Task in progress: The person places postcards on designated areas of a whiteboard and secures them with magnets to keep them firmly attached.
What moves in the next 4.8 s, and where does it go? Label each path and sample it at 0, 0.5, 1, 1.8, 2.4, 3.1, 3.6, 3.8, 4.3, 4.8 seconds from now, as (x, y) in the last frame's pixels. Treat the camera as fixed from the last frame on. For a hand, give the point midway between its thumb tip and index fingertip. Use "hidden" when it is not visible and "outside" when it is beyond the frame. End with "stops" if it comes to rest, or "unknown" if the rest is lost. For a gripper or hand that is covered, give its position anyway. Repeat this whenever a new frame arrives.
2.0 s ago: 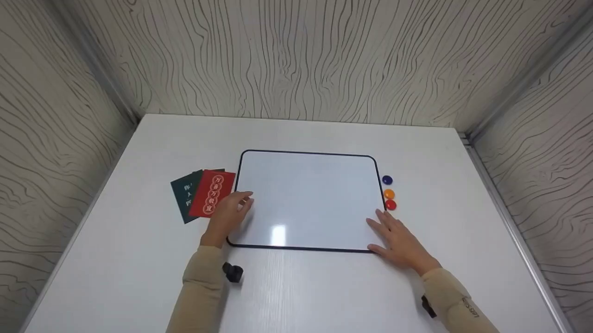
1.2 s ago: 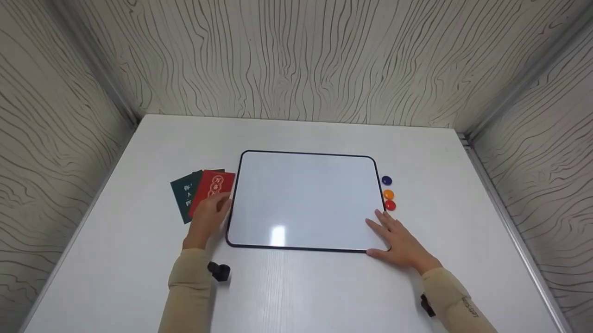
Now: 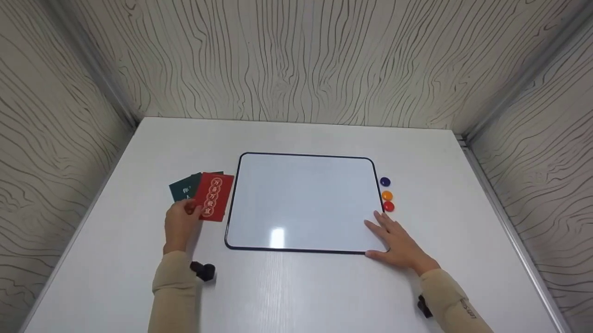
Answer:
red postcard: (212, 196) (212, 197) (212, 197) (211, 197) (211, 196) (211, 190) (212, 189) (214, 187) (221, 186) (230, 184)
left hand: (205, 212) (202, 216) (202, 217) (204, 222) (200, 218) (200, 212) (201, 210) (203, 209) (211, 208) (221, 206)

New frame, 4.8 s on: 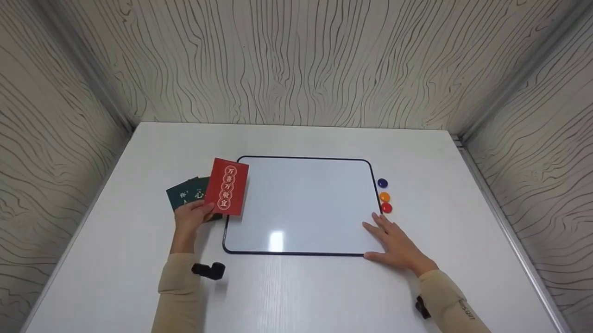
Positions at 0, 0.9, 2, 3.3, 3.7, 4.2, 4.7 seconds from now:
red postcard: (227, 188) (241, 186) (277, 189) (304, 187) (312, 188) (320, 189) (326, 190)
left hand: (219, 211) (236, 210) (269, 213) (298, 211) (307, 212) (316, 214) (323, 215)

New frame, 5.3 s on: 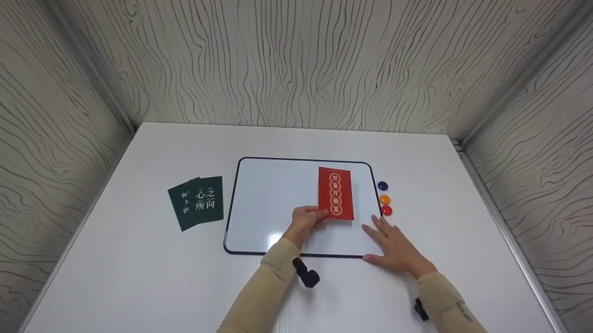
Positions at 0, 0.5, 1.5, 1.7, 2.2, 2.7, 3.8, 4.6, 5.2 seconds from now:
red postcard: (335, 194) (340, 196) (344, 196) (343, 196) (346, 198) (350, 200) (350, 201) (351, 201) hidden
left hand: (333, 220) (339, 222) (340, 223) (341, 223) (345, 222) (347, 222) (349, 224) (360, 240) unknown

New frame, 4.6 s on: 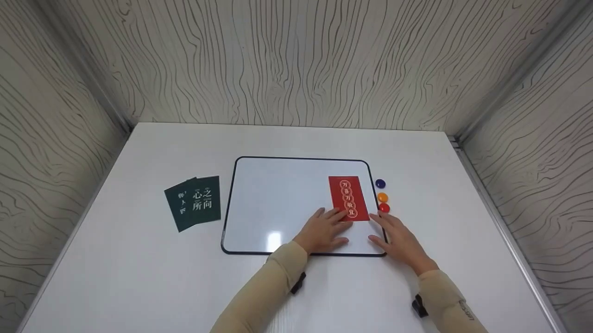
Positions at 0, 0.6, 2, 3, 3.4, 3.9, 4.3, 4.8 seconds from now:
red round magnet: (385, 208) (385, 208) (385, 208) (385, 208) (385, 208) (386, 205) (385, 201) (378, 196)
right hand: (376, 234) (389, 222) (392, 216) (391, 217) (392, 217) (393, 214) (392, 211) (384, 204)

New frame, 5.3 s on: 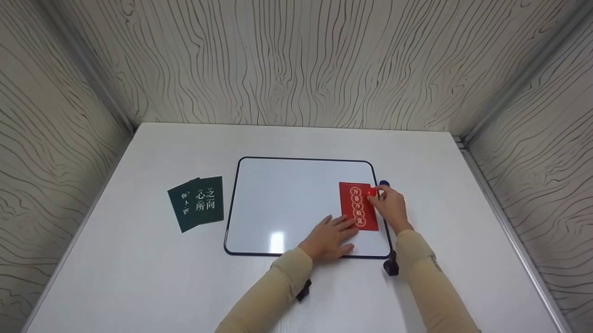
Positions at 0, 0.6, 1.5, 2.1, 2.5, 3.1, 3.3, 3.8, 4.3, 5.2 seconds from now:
red round magnet: (372, 192) (367, 189) (361, 184) (358, 181) stops
right hand: (379, 200) (374, 197) (367, 192) (365, 190) (364, 189) (364, 190) (364, 190) (363, 191) (365, 195) (369, 213)

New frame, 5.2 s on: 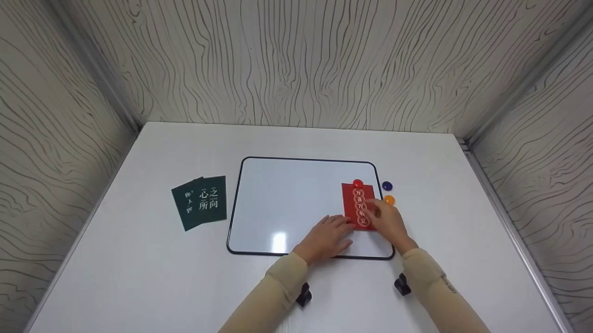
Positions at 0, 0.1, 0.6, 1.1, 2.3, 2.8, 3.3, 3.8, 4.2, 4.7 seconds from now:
left hand: (361, 242) (358, 240) (345, 235) (333, 232) (308, 225) (296, 219) (287, 214) (278, 210) (268, 208) (254, 206)
right hand: (372, 214) (372, 217) (374, 226) (375, 233) (369, 244) unknown

